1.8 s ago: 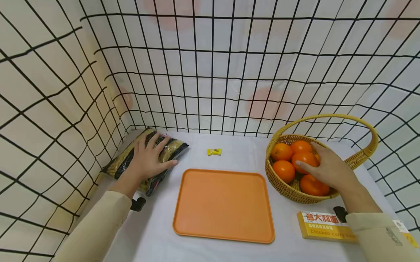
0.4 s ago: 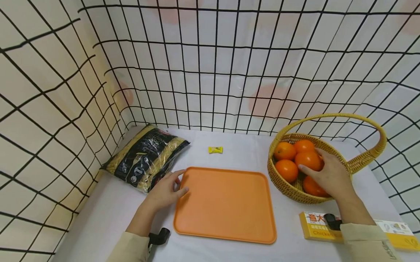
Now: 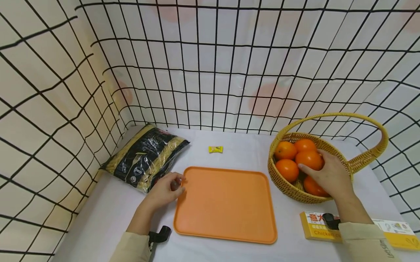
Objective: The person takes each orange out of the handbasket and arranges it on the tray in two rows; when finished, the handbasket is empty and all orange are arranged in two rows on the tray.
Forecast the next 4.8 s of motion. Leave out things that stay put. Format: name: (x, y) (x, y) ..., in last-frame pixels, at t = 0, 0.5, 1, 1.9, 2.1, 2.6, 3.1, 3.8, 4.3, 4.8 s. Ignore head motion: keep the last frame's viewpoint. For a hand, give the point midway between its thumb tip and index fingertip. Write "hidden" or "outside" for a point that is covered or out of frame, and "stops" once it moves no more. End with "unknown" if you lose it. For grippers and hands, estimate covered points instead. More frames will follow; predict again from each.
orange: (308, 161) (309, 161) (309, 159) (312, 155) (310, 158) (279, 165) (236, 169) (201, 175) (194, 174) (191, 172)
right hand: (311, 157) (312, 157) (315, 156) (319, 150) (317, 153) (283, 163) (238, 167) (202, 173) (195, 172) (192, 170)

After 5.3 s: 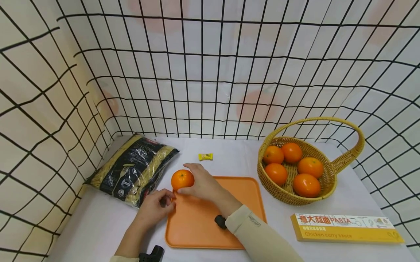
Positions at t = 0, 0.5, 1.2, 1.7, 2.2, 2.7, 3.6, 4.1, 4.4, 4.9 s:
right hand: (184, 177) (195, 172) (231, 174) (262, 173) (289, 172) (302, 176) (302, 181) (301, 181) stops

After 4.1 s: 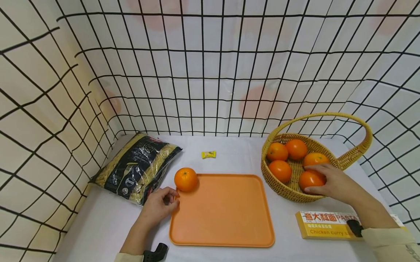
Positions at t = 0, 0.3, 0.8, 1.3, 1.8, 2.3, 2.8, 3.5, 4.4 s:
orange: (312, 181) (311, 182) (310, 179) (305, 172) (295, 169) (269, 170) (255, 170) (235, 169) (225, 177)
right hand: (305, 178) (305, 179) (304, 176) (303, 170) (293, 169) (271, 169) (256, 168) (237, 168) (227, 175)

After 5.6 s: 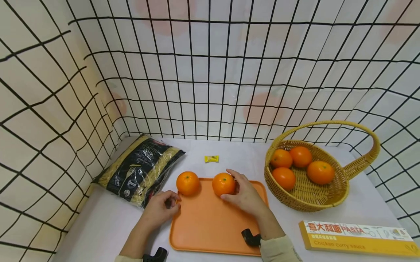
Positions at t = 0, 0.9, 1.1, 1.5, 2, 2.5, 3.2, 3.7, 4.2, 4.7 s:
right hand: (226, 182) (231, 179) (239, 175) (265, 167) (286, 163) (289, 168) (283, 172) (282, 174) (282, 173) (285, 169)

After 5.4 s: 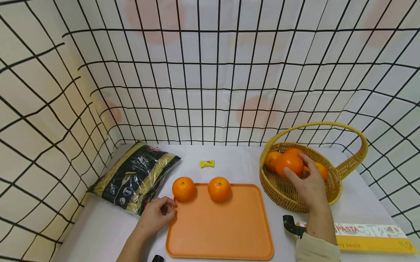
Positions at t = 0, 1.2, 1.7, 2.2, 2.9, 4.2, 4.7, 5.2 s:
orange: (289, 165) (280, 169) (273, 174) (262, 181) (254, 186) (247, 191) (249, 192) (251, 191)
right hand: (294, 159) (286, 165) (275, 169) (262, 173) (253, 177) (245, 188) (245, 186) (249, 185)

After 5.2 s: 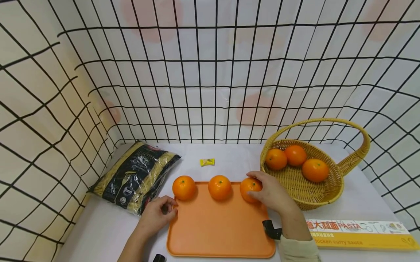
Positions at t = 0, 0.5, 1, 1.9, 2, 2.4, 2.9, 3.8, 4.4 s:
orange: (316, 170) (316, 170) (316, 170) (316, 170) (316, 170) (315, 170) (315, 169) (309, 172) (306, 174)
right hand: (249, 183) (251, 182) (256, 177) (304, 170) (307, 170) (316, 169) (317, 164) (308, 169) (306, 170)

